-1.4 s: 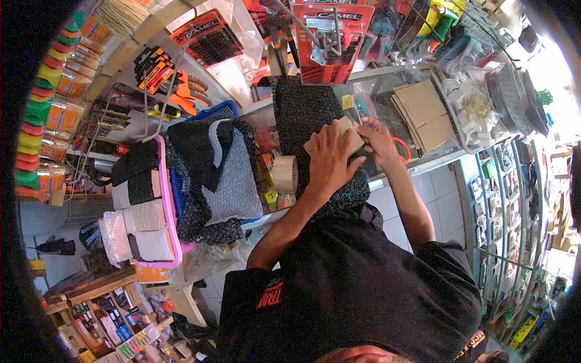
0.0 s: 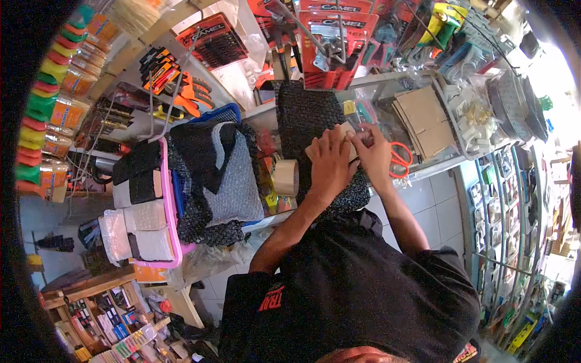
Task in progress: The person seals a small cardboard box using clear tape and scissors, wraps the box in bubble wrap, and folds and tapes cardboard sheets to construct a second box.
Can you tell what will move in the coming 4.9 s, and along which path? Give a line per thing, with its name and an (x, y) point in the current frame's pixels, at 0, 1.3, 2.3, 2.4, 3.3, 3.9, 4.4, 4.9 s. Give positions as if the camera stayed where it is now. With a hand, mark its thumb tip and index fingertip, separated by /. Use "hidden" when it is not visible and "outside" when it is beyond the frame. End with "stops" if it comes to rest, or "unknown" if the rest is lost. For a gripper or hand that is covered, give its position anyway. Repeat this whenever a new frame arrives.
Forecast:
small brown cardboard box: (334, 145) (330, 152) (330, 152) (324, 152) (312, 147) (315, 162) (319, 153) hidden
black bubble wrap sheet: (313, 124) (313, 124) (313, 124) (313, 124) (324, 171) (320, 189) (324, 162) (315, 146)
roll of clear tape: (285, 177) (287, 172) (211, 193) stops
left hand: (355, 162)/(346, 135) (301, 189)/(297, 167) (254, 205)/(242, 188) (310, 238)/(301, 224) (322, 236)/(319, 240) (296, 231)/(309, 220) (273, 177)/(303, 176) (302, 157)/(265, 147)
right hand: (352, 132)/(357, 136) (352, 146)/(354, 133) (351, 163)/(331, 127) (345, 163)/(326, 126) (328, 160)/(313, 124) (342, 174)/(318, 138) (341, 176)/(338, 141) (340, 156)/(339, 134)

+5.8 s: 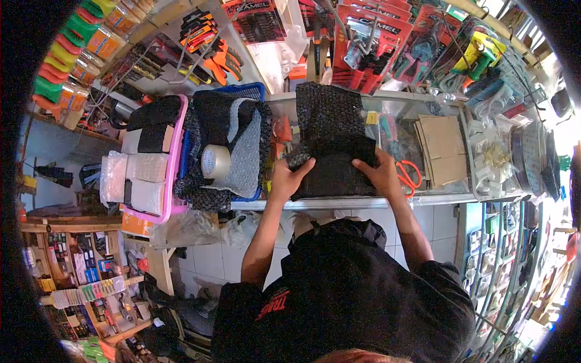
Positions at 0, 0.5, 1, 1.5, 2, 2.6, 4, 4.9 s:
left hand: (313, 160)/(307, 160) (311, 157)/(307, 153) (314, 160)/(312, 140) (344, 205)/(335, 158) (337, 199)/(331, 158) (329, 199)/(326, 167) (328, 182)/(324, 149) (328, 133)/(316, 126)
right hand: (355, 160)/(359, 153) (356, 153)/(371, 163) (356, 153)/(368, 162) (356, 153)/(365, 161) (349, 179)/(350, 158) (345, 199)/(342, 168) (347, 180)/(348, 152) (345, 160)/(352, 147)

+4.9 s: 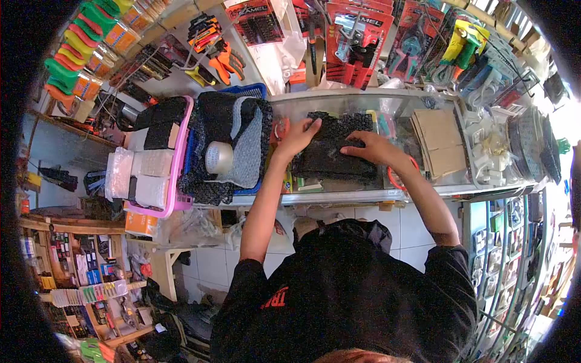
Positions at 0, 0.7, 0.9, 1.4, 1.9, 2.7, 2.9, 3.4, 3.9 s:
left hand: (326, 127)/(315, 123) (324, 141)/(316, 134) (329, 139)/(319, 133) (338, 146)/(328, 148) (333, 157)/(326, 151) (318, 156)/(322, 152) (316, 160)/(322, 153) (317, 156)/(309, 163) (315, 164)/(310, 167)
right hand: (343, 151)/(350, 140) (342, 154)/(346, 142) (341, 153)/(346, 143) (343, 152)/(347, 144) (348, 155)/(353, 141) (371, 168)/(377, 136) (359, 170)/(353, 134) (357, 163)/(344, 150) (360, 166)/(348, 155)

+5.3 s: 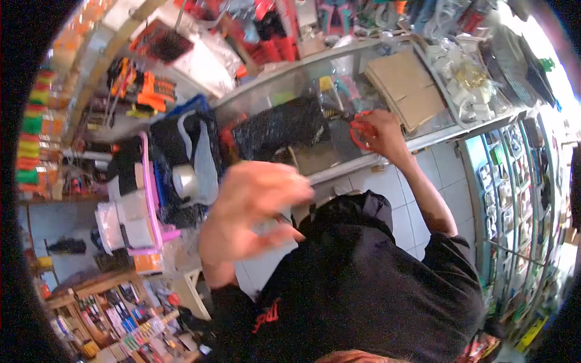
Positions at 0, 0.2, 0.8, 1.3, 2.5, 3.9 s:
left hand: (302, 239)/(305, 195) (372, 344)/(411, 325) (338, 330)/(386, 319) (358, 341)/(405, 330) (283, 146)/(277, 113) (190, 183)/(181, 183)

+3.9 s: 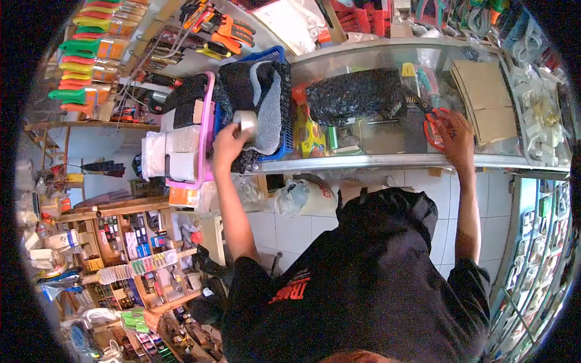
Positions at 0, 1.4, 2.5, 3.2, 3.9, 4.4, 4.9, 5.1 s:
roll of clear tape: (244, 125) (350, 167) (374, 227) (379, 233) (373, 237) stops
left hand: (250, 130)/(240, 128) (347, 226)/(329, 180) (362, 231)/(364, 216) (379, 230)/(374, 223) (374, 239)/(366, 226) (376, 231)/(370, 228) (368, 232)/(370, 228) (372, 228)/(373, 227)
right hand: (439, 124)/(439, 115) (395, 205)/(399, 154) (389, 250)/(381, 216) (388, 250)/(391, 227) (391, 246)/(382, 227) (392, 240)/(396, 226) (398, 238)/(391, 226) (399, 234)/(393, 224)

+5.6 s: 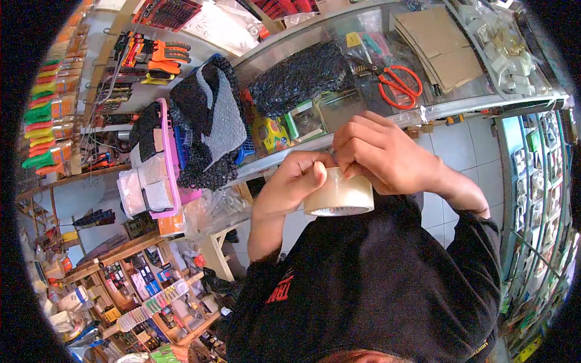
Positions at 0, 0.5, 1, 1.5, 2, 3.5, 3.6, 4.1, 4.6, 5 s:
roll of clear tape: (339, 192) (334, 190) (353, 188) (356, 195) (354, 183) (365, 193) (364, 192) (361, 192) (356, 193) (360, 193)
left hand: (323, 167)/(336, 181) (305, 144)/(330, 162) (333, 149)/(352, 154) (353, 174)/(347, 169) (345, 164)/(347, 164) (353, 162)/(354, 163) (354, 159)/(355, 161) (362, 162)/(359, 160) (361, 160)/(358, 149) (368, 162)/(364, 159)
right hand: (349, 173)/(350, 161) (356, 162)/(357, 160) (347, 167)/(344, 156) (357, 165)/(355, 153) (349, 184)/(353, 156) (363, 183)/(363, 172) (365, 184)/(364, 167) (401, 93)/(401, 73) (392, 83)/(392, 65) (392, 88)/(385, 70)

